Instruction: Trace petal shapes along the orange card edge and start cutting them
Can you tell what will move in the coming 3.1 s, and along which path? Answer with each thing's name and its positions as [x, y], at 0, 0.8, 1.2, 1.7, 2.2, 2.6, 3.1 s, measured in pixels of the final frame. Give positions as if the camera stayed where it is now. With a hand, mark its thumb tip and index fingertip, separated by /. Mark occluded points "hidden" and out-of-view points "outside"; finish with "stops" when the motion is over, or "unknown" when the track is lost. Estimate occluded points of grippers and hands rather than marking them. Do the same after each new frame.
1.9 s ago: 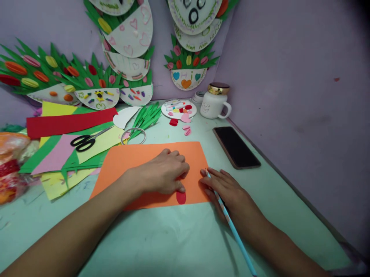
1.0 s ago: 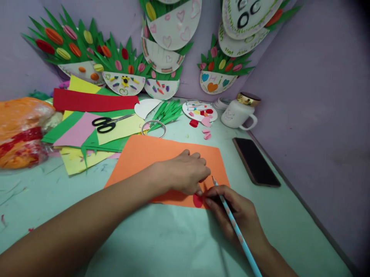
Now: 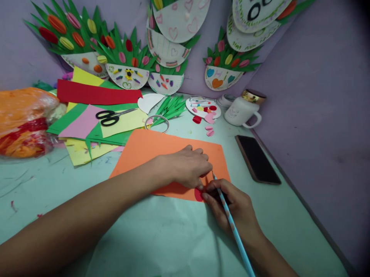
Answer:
light blue patterned pencil: [232, 224] [226, 212] [245, 206] [233, 196] [226, 197] [225, 210] [227, 216]
red paper petal template: [199, 195] [203, 188] [198, 192] [197, 194] [199, 189] stops
left hand: [205, 188]/[202, 181] [195, 220]/[202, 200] [196, 214]/[201, 202] [193, 209]/[199, 203] [194, 206]/[201, 199] [189, 199]/[202, 190] [194, 210]/[200, 196]
right hand: [205, 193]/[207, 195] [211, 190]/[208, 192] [221, 183]/[217, 182] [216, 185]/[214, 186] [210, 188]/[206, 185] stops

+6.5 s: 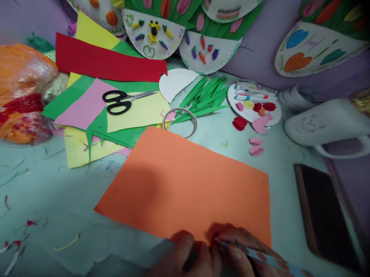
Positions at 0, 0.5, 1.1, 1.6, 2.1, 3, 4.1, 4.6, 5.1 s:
light blue patterned pencil: hidden hidden [297, 260] [312, 263] [305, 257] [314, 263] outside outside outside

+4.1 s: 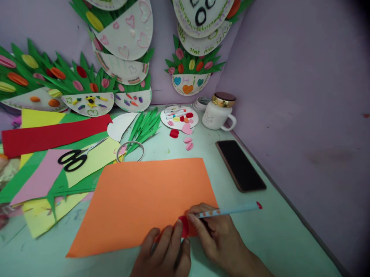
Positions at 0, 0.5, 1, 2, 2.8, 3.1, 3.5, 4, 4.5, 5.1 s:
light blue patterned pencil: [225, 211] [226, 216] [224, 212] [245, 228] [218, 253] [216, 252] [216, 240] [211, 242] [212, 241] [217, 238]
right hand: [192, 215]/[186, 227] [194, 219]/[188, 234] [194, 226]/[192, 244] [198, 226]/[191, 233] [195, 240]/[183, 238] [191, 240]/[183, 233] [186, 229]/[188, 226] [184, 230]/[182, 227] [184, 230]/[183, 229] [183, 234]/[183, 232]

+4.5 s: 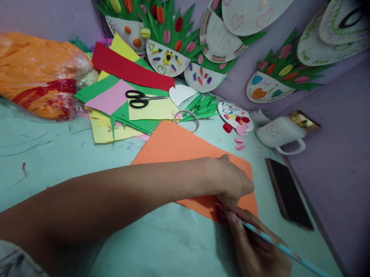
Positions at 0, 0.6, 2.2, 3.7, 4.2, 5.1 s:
light blue patterned pencil: [272, 241] [282, 241] [262, 257] [254, 232] [245, 226] [237, 221]
red paper petal template: [220, 212] [220, 212] [220, 212] [220, 203] [219, 205] [223, 205]
right hand: [229, 214]/[223, 213] [227, 216]/[220, 215] [265, 227]/[257, 224] [245, 201]/[250, 205] [235, 200]/[241, 201] [230, 201]/[239, 199]

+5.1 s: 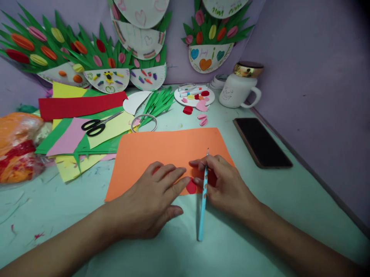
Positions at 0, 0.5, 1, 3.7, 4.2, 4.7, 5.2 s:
light blue patterned pencil: [204, 194] [211, 195] [210, 196] hidden hidden [229, 156] [234, 155]
right hand: [198, 178]/[199, 174] [209, 180]/[204, 176] [213, 183]/[204, 177] unknown

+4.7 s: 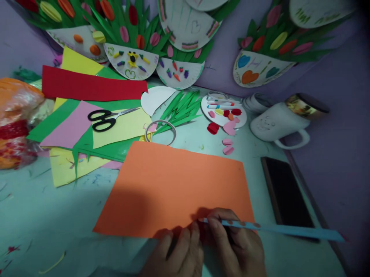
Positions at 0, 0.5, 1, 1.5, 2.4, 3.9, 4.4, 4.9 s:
light blue patterned pencil: [266, 229] [274, 231] [280, 246] [281, 258] outside outside outside outside
left hand: [193, 260]/[197, 244] [194, 262]/[198, 241] [199, 267]/[200, 239] [202, 273]/[201, 237] [196, 274]/[203, 235] [203, 217]/[204, 217] stops
right hand: [212, 220]/[206, 225] [218, 221]/[213, 225] [221, 227]/[212, 235] [225, 237]/[214, 247] [239, 257]/[228, 256] [210, 245]/[206, 242] [207, 242]/[202, 241] [207, 242]/[202, 241]

